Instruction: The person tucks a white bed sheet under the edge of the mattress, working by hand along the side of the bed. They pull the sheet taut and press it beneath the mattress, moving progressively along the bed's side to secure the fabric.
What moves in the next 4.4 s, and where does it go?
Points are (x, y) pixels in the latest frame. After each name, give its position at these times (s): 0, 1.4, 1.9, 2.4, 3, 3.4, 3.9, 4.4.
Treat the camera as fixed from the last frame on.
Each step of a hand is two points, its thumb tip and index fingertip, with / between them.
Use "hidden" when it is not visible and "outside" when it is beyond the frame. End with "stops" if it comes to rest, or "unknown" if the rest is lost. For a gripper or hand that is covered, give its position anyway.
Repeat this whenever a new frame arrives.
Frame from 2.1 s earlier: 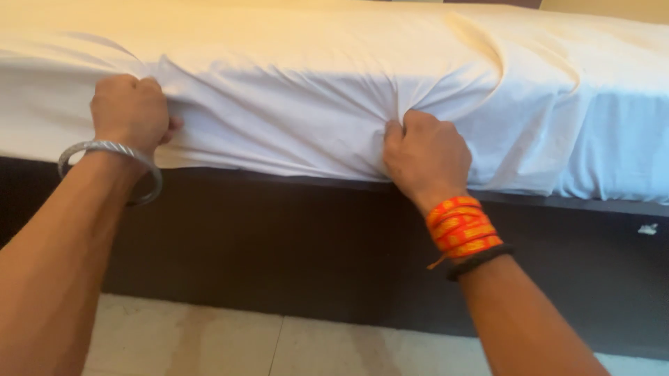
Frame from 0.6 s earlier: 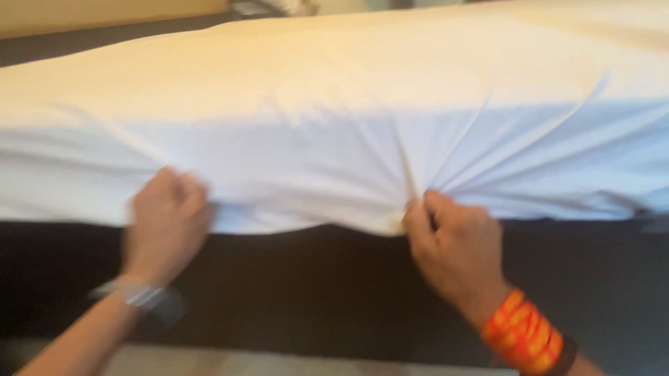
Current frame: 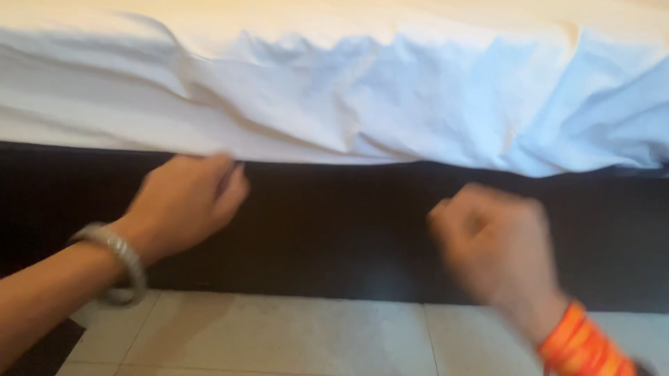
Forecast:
white bed sheet: (387, 57) (309, 52) (296, 56) (248, 51) (249, 53) (237, 53) (177, 55) (138, 64)
left hand: (233, 162)/(210, 181) (79, 157)/(86, 155) (101, 147)/(91, 144) (59, 148)/(60, 132) (35, 142)/(37, 120) (44, 141)/(36, 134) outside outside
right hand: (455, 187)/(461, 216) (326, 161)/(335, 164) (314, 179)/(335, 169) (319, 199)/(323, 150) (324, 202)/(329, 153) (306, 181)/(330, 157) (206, 138)/(225, 123) (86, 112)/(75, 105)

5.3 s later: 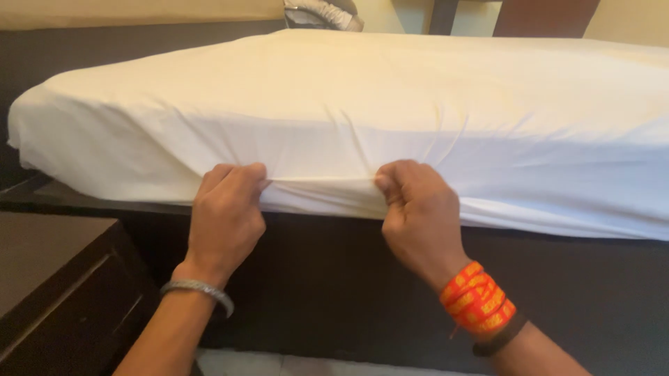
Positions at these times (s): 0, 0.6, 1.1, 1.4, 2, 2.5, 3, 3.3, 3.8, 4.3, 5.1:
white bed sheet: (439, 120) (534, 116) (530, 116) (532, 120) (519, 117) (516, 118) (507, 112) (508, 109) (504, 112) (503, 107) (492, 93)
left hand: (257, 181)/(261, 175) (441, 237)/(421, 198) (449, 271)/(448, 207) (445, 275)/(441, 221) (436, 273)/(429, 213) (432, 254)/(425, 214) (443, 248)/(416, 223) (447, 242)/(429, 220) (488, 230)/(446, 236) (473, 206)/(455, 216) (469, 197)/(451, 207)
right hand: (382, 175)/(386, 179) (487, 256)/(501, 210) (496, 279)/(500, 206) (492, 270)/(494, 215) (496, 268)/(529, 193) (497, 263)/(510, 222) (491, 258)/(504, 204) (488, 246)/(494, 208) (474, 258)/(493, 247) (475, 238)/(485, 225) (468, 205)/(472, 213)

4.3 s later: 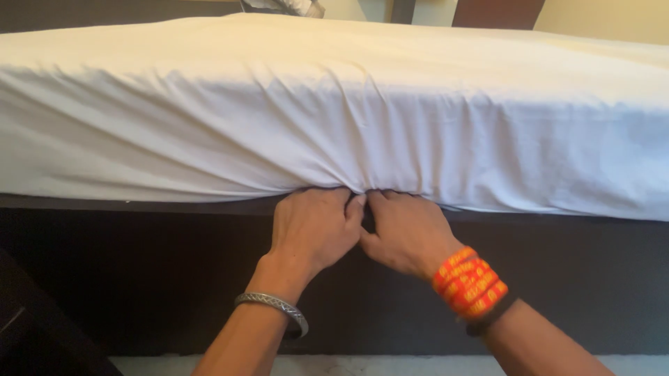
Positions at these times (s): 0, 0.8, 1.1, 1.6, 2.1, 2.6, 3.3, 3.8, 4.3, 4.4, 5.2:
white bed sheet: (382, 94) (379, 80) (376, 81) (374, 82) (372, 79) (376, 79) (363, 85) (353, 82) (373, 80) (362, 83) (350, 91)
left hand: (355, 195)/(344, 206) (351, 186)/(345, 198) (352, 185)/(350, 183) (350, 183)/(348, 173) (344, 176)/(337, 145) (348, 179)/(333, 156) (325, 183)/(327, 174) (312, 186)/(301, 186) (311, 200)/(305, 187) (301, 198)/(296, 190) (279, 197)/(273, 175)
right hand: (362, 228)/(376, 214) (368, 195)/(378, 204) (364, 198)/(362, 200) (369, 208)/(358, 192) (349, 202)/(364, 208) (349, 197)/(344, 175) (372, 172)/(353, 178) (364, 194)/(354, 199) (326, 185)/(325, 181) (326, 188)/(325, 181) (363, 219)/(398, 224)

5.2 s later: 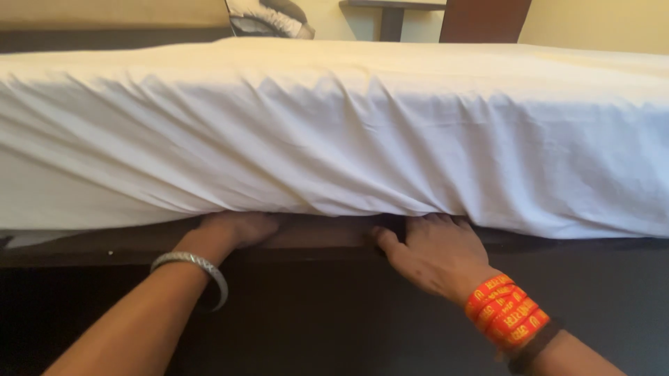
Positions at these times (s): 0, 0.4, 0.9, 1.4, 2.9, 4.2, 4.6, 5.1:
white bed sheet: (361, 102) (360, 106) (373, 110) (361, 101) (403, 101) (406, 105) (413, 110) (422, 105)
left hand: (287, 213)/(281, 191) (280, 224)/(267, 203) (361, 276)/(314, 291) (354, 233)/(347, 240) (324, 200)/(318, 183) (402, 240)/(402, 238) (409, 210)/(397, 198) (409, 226)/(396, 211)
right hand: (378, 234)/(415, 239) (375, 218)/(393, 224) (359, 220)/(370, 215) (361, 228)/(369, 223) (407, 226)/(428, 223) (405, 233)/(398, 231) (492, 250)/(485, 245) (477, 227)/(484, 214)

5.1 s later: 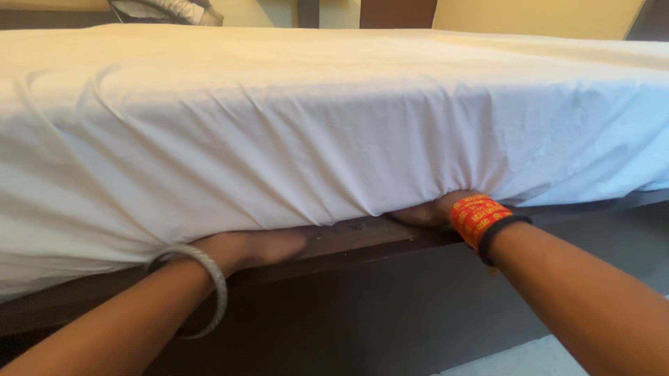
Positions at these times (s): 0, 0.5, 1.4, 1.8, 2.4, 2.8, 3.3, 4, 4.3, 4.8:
white bed sheet: (319, 99) (309, 106) (309, 101) (318, 113) (321, 118) (323, 116) (311, 107) (308, 120) (318, 114) (309, 108)
left hand: (315, 221)/(306, 207) (417, 268)/(392, 222) (400, 206)/(358, 242) (383, 280)/(373, 256) (435, 294)/(417, 252) (435, 293)/(418, 259) (417, 291)/(402, 250) (480, 233)/(474, 229) (468, 274)/(465, 232) (465, 225)/(466, 228)
right hand: (384, 213)/(392, 200) (389, 222)/(390, 217) (469, 199)/(480, 192) (471, 223)/(473, 217) (442, 244)/(439, 240) (513, 208)/(520, 202) (487, 214)/(490, 220) (487, 227)/(488, 227) (485, 213)/(487, 222) (476, 215)/(476, 221)

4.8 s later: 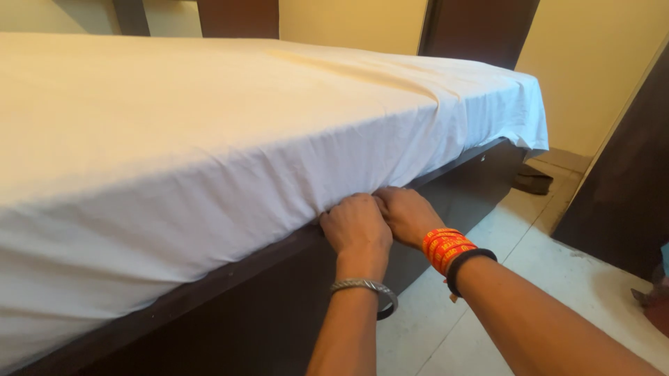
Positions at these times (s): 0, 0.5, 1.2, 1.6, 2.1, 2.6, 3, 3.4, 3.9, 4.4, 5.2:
white bed sheet: (225, 125) (261, 126) (301, 120) (315, 117) (315, 123) (313, 124) (308, 124) (292, 125) (293, 120) (298, 121) (282, 115)
left hand: (368, 207)/(368, 210) (362, 212)/(355, 210) (367, 221)/(366, 203) (371, 221)/(371, 204) (379, 229)/(371, 204) (380, 226)/(364, 203) (394, 232)/(362, 207) (387, 231)/(355, 207) (395, 214)/(393, 188) (407, 221)/(385, 186) (404, 217)/(389, 192)
right hand: (374, 199)/(374, 203) (373, 202)/(373, 204) (377, 201)/(373, 196) (380, 201)/(376, 198) (380, 205)/(378, 200) (384, 214)/(375, 199) (381, 217)/(368, 206) (389, 209)/(391, 180) (394, 210)/(390, 181) (396, 203)/(386, 191) (391, 203)/(383, 188)

